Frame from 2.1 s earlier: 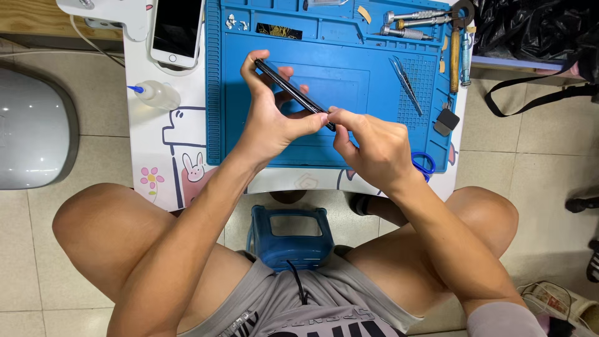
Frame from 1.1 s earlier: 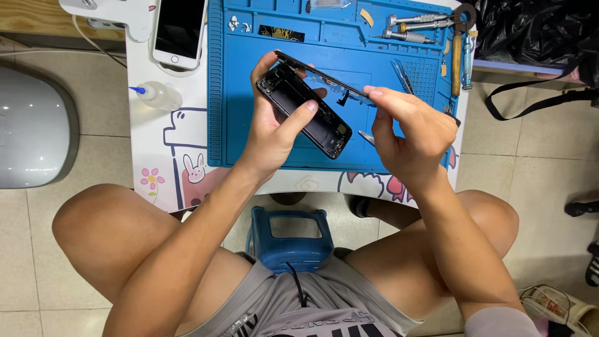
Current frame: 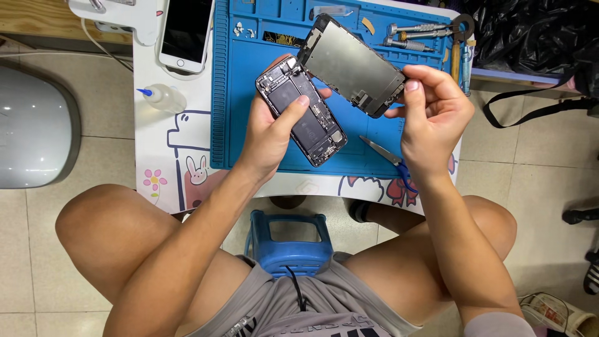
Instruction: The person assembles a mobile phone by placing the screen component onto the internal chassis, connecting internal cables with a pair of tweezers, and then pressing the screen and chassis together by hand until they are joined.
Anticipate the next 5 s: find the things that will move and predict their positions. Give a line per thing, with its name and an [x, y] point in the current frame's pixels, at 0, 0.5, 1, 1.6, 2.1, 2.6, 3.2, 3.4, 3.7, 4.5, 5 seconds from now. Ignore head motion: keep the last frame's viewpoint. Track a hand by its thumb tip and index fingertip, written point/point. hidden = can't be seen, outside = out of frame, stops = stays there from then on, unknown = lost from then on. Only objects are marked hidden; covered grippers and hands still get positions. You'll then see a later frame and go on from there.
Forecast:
black phone chassis with exposed battery: [301, 111] [303, 109] [305, 105] [301, 104] [298, 100] [295, 97] [299, 103] [303, 106] [300, 109] stops
black phone screen panel: [353, 66] [350, 66] [330, 77] [334, 74] [345, 68] [343, 66] [348, 77] [346, 81] [335, 91] [323, 98] [329, 97]
left hand: [306, 97]/[294, 61] [312, 98]/[309, 82] [315, 112]/[308, 90] [317, 114]/[301, 91] [322, 108]/[304, 85] [318, 107]/[301, 86] [318, 114]/[304, 92] [319, 113]/[304, 91] [322, 122]/[298, 89] [321, 117]/[293, 86] [313, 113]/[297, 85]
right hand: [411, 79]/[405, 71] [408, 87]/[403, 78] [376, 108]/[364, 103] [380, 109]/[374, 102] [396, 90]/[394, 79] [384, 97]/[392, 74] [346, 113]/[357, 96] [351, 111]/[361, 97] [339, 116]/[345, 106] [333, 121]/[338, 120] [339, 115]/[350, 130]

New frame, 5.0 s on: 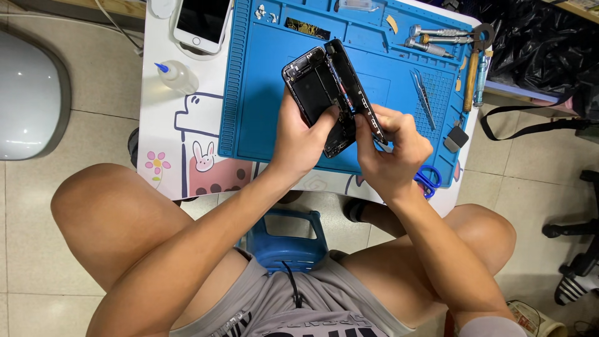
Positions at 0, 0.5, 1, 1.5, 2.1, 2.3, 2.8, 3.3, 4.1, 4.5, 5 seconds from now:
black phone chassis with exposed battery: [318, 101] [320, 101] [321, 101] [323, 96] [331, 89] [333, 85] [321, 84] [306, 89] [339, 89] [337, 93] [331, 94]
black phone screen panel: [354, 92] [348, 97] [339, 96] [340, 92] [341, 84] [347, 79] [344, 76] [329, 85] [365, 98] [361, 102] [355, 102]
left hand: [332, 107]/[320, 76] [336, 106]/[329, 80] [339, 106]/[328, 82] [342, 106]/[337, 78] [352, 105]/[343, 65] [354, 105]/[336, 54] [341, 111]/[317, 72] [332, 104]/[315, 65] [337, 109]/[331, 76] [338, 110]/[336, 80] [335, 107]/[326, 84]
right hand: [361, 111]/[372, 128] [356, 115]/[363, 130] [351, 118]/[356, 130] [347, 122]/[353, 113] [355, 130]/[355, 100] [360, 131]/[360, 99] [357, 129]/[357, 94] [339, 137]/[342, 105] [340, 143]/[358, 120] [336, 143]/[357, 117] [333, 147]/[353, 121]

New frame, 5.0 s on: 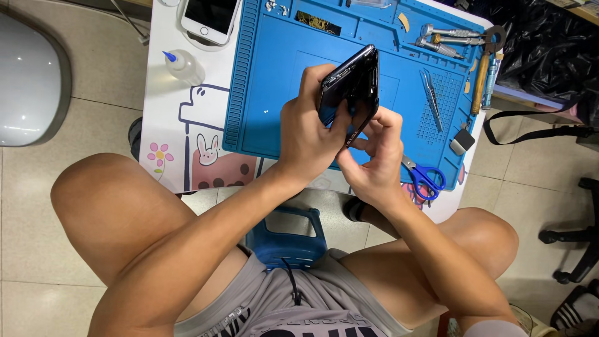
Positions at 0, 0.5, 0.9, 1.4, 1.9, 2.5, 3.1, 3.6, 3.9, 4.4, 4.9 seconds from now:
black phone chassis with exposed battery: [341, 88] [343, 75] [341, 72] [342, 71] [343, 72] [340, 77] [347, 77] [345, 76] [346, 77] [342, 75] [334, 76]
black phone screen panel: [364, 97] [375, 81] [372, 79] [371, 77] [370, 79] [366, 83] [371, 83] [371, 83] [372, 83] [369, 83] [364, 85]
left hand: [344, 101]/[336, 78] [342, 106]/[331, 61] [343, 105]/[330, 61] [340, 102]/[334, 67] [347, 104]/[335, 69] [344, 100]/[331, 69] [345, 102]/[337, 65] [344, 99]/[335, 66] [343, 104]/[336, 67] [341, 102]/[333, 69] [340, 100]/[331, 82]
right hand: [339, 143]/[361, 117] [350, 136]/[367, 101] [350, 136]/[366, 101] [344, 136]/[366, 100] [345, 138]/[366, 103] [342, 139]/[363, 105] [344, 140]/[365, 104] [342, 140]/[364, 105] [346, 140]/[365, 105] [344, 140]/[364, 105] [340, 139]/[361, 108]

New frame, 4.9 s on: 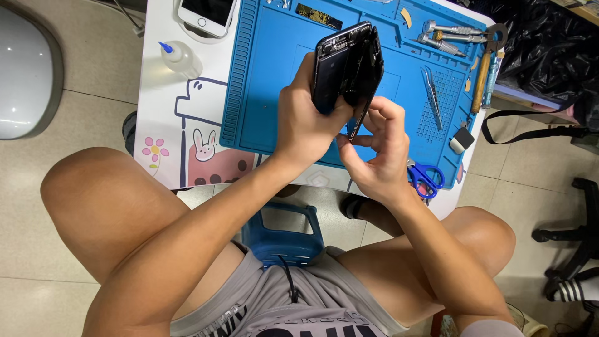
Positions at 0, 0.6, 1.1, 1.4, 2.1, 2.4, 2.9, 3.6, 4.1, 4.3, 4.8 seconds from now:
left hand: [342, 97]/[333, 78] [344, 96]/[334, 76] [348, 98]/[339, 68] [353, 102]/[343, 69] [349, 93]/[337, 68] [349, 90]/[338, 68] [346, 94]/[338, 74] [346, 92]/[338, 74] [342, 97]/[338, 70] [341, 98]/[340, 71] [338, 98]/[334, 69]

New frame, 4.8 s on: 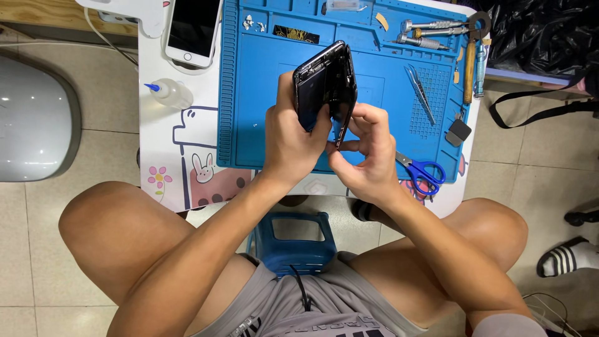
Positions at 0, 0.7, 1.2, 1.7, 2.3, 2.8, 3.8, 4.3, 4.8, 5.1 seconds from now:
black phone screen panel: [344, 95] [344, 94] [347, 93] [354, 95] [356, 94] [345, 99] [353, 87] [365, 83] [375, 86] [376, 86]
left hand: [319, 111]/[310, 85] [323, 109]/[311, 84] [326, 108]/[312, 83] [324, 110]/[312, 82] [323, 110]/[310, 81] [328, 112]/[323, 90] [323, 109]/[310, 82] [332, 107]/[321, 76] [342, 109]/[328, 72] [343, 111]/[329, 73]
right hand: [329, 145]/[348, 113] [327, 146]/[345, 112] [328, 146]/[347, 112] [328, 145]/[351, 112] [329, 146]/[351, 113] [342, 136]/[352, 107] [349, 121]/[351, 95] [359, 117]/[368, 88] [365, 125]/[374, 102] [365, 124]/[376, 102]

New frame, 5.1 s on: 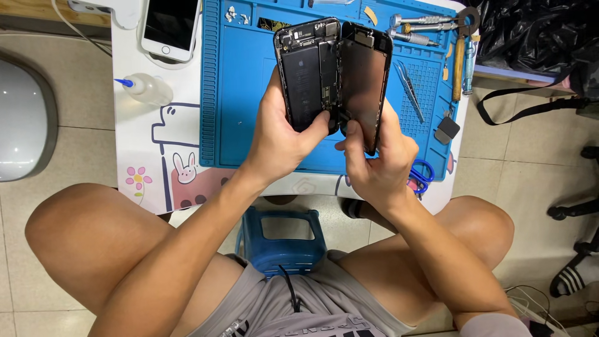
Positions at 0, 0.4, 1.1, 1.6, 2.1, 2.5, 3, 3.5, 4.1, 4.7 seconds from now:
black phone chassis with exposed battery: [308, 77] [303, 77] [302, 111] [312, 118] [309, 117] [314, 115] [309, 110] stops
black phone screen panel: [364, 84] [356, 82] [331, 82] [332, 89] [334, 80] [332, 78] [316, 77] [311, 74] [315, 72] [319, 78]
left hand: [330, 110]/[315, 70] [329, 107]/[306, 67] [312, 122]/[291, 109] [306, 97]/[297, 56] [297, 69]/[302, 53] [293, 68]/[298, 52] [272, 80]/[277, 66] [270, 79]/[275, 66] [287, 87]/[303, 65] [326, 90]/[321, 90]
right hand: [354, 123]/[364, 101] [352, 118]/[362, 89] [356, 97]/[347, 91] [354, 98]/[351, 93] [341, 119]/[390, 67] [326, 152]/[365, 98] [342, 126]/[349, 109] [330, 97]/[330, 97] [334, 91]/[331, 94] [335, 92]/[331, 95]

